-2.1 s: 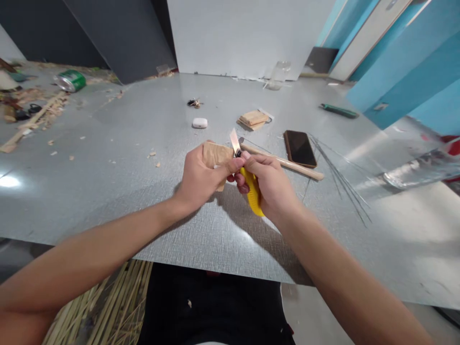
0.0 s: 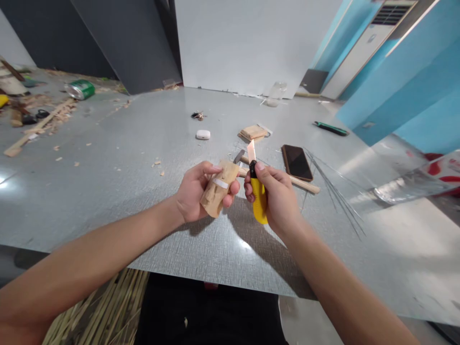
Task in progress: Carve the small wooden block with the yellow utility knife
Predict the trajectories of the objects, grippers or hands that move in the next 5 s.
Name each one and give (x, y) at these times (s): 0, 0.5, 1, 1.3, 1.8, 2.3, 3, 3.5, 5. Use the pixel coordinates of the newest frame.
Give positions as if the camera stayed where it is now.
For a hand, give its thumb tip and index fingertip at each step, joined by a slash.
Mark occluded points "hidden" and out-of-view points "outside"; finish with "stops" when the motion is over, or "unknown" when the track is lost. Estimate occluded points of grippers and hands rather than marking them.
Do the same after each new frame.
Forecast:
small wooden block with white strip: (218, 188) (224, 179) (225, 175) (227, 176) (231, 180) (224, 178) (228, 174) (230, 187) (229, 175)
yellow utility knife: (257, 188) (258, 189) (253, 193) (253, 200) (260, 202) (266, 195) (257, 198) hidden (244, 183)
left hand: (223, 168)/(234, 178) (234, 171)/(235, 165) (245, 180)/(234, 167) (247, 195)/(234, 170) (247, 202)/(239, 178) (239, 192)/(233, 177) (235, 195)/(232, 177) (240, 199)/(236, 183) (231, 193)/(221, 180)
right hand: (254, 155)/(249, 181) (253, 156)/(248, 183) (240, 166)/(242, 188) (234, 174)/(244, 194) (238, 185)/(246, 202) (249, 168)/(258, 185) (238, 175)/(248, 195) unknown

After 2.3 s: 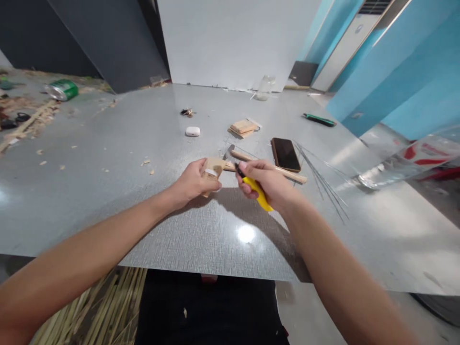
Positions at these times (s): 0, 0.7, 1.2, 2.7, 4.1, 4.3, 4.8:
small wooden block with white strip: (213, 172) (216, 168) (218, 180) (217, 169) (211, 166) (229, 175) (208, 163)
yellow utility knife: (252, 186) (243, 189) hidden (234, 176) (230, 166) (256, 144) (227, 174)
left hand: (228, 185)/(222, 170) (224, 188)/(220, 171) (228, 191)/(224, 176) (221, 186)/(210, 174) (216, 186)/(204, 175) (228, 193)/(218, 183) (216, 178)/(205, 167)
right hand: (236, 160)/(245, 177) (224, 168)/(235, 187) unknown

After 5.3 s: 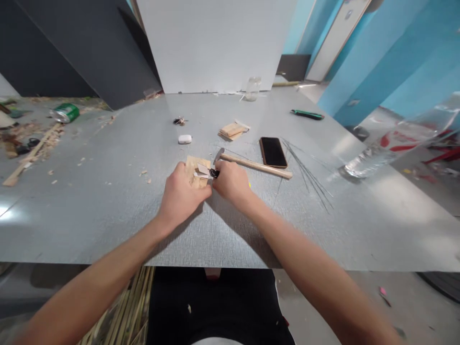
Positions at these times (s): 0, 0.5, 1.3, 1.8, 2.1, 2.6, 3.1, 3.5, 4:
small wooden block with white strip: (198, 172) (201, 155) (190, 134) (200, 142) (208, 150) (198, 141) (195, 150) (197, 152) (199, 152)
yellow utility knife: (216, 174) (221, 160) (228, 133) (219, 150) (224, 144) (225, 140) (225, 141) (223, 151) (223, 147)
left hand: (211, 197)/(200, 185) (209, 168)/(199, 158) (210, 145)/(196, 139) (211, 149)/(200, 141) (218, 169)/(209, 162) (213, 144)/(202, 140) (202, 139)/(200, 149) (205, 149)/(203, 148) (203, 150)/(204, 148)
right hand: (223, 174)/(218, 173) (223, 166)/(219, 167) (233, 138)/(228, 140) (222, 156)/(219, 156) (228, 146)/(223, 146) (226, 143)/(223, 146) (226, 147)/(225, 148) (222, 156)/(224, 157) (218, 152)/(220, 149)

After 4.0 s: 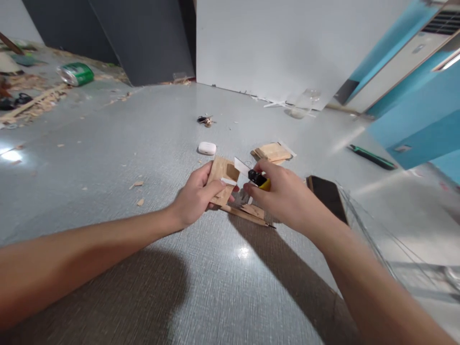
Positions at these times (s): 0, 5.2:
small wooden block with white strip: (223, 181) (223, 200)

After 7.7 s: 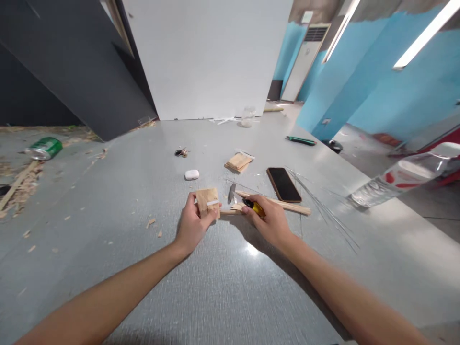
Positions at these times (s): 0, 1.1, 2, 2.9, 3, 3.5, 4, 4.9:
small wooden block with white strip: (208, 202) (220, 215) (220, 216) (222, 219) (214, 215) (221, 216) (223, 221) (220, 220)
yellow utility knife: (254, 206) (248, 215) (244, 225) (246, 202) (243, 206) (242, 234) (250, 250) (247, 245)
left hand: (219, 207)/(207, 198) (233, 217)/(226, 212) (241, 233)/(225, 216) (239, 226)/(225, 217) (237, 222)/(223, 213) (243, 237)/(229, 216) (243, 241)/(229, 224) (241, 229)/(228, 221)
right hand: (243, 206)/(244, 201) (238, 214)/(239, 212) (235, 226)/(231, 223) (239, 208)/(241, 215) (239, 207)/(243, 215) (231, 225)/(238, 237) (231, 233)/(237, 248) (228, 222)/(234, 237)

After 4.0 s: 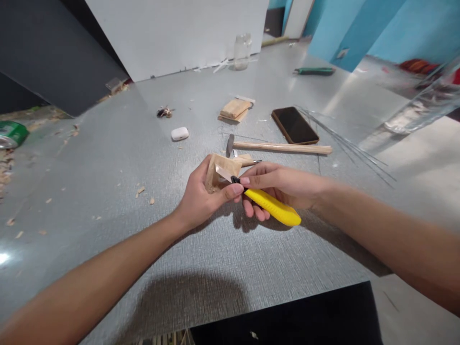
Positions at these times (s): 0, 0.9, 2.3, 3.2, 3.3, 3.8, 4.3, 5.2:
small wooden block with white strip: (224, 175) (219, 175) (216, 171) (215, 174) (216, 178) (220, 184) (216, 180) (216, 182)
yellow utility knife: (260, 198) (255, 194) (257, 196) (258, 195) (260, 194) (265, 195) (255, 195) (259, 181)
left hand: (249, 189)/(230, 174) (245, 176)/(228, 173) (246, 179)/(225, 168) (242, 181)/(216, 154) (245, 184)/(216, 159) (251, 194)/(220, 164) (246, 181)/(214, 163) (222, 178)/(215, 162)
right hand: (233, 184)/(242, 199) (229, 173)/(237, 188) (229, 179)/(239, 195) (229, 179)/(239, 197) (231, 181)/(242, 199) (236, 188)/(250, 202) (226, 178)/(241, 197) (241, 155)/(245, 171)

